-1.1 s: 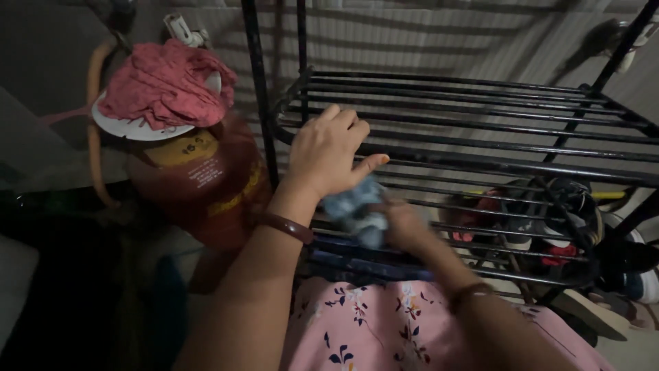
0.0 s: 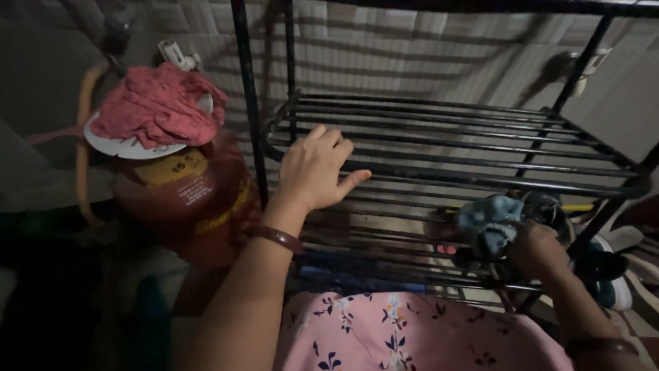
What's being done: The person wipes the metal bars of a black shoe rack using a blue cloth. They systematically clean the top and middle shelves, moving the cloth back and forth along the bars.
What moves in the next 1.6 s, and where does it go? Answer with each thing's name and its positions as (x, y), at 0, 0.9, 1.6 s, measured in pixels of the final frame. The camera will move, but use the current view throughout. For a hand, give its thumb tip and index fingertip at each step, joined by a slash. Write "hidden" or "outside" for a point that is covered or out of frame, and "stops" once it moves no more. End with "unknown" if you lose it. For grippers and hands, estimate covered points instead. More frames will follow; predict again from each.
blue cloth: (490, 225) (561, 149) (566, 153)
right hand: (508, 244)/(502, 225) (563, 176)/(580, 140) (567, 186)/(580, 148)

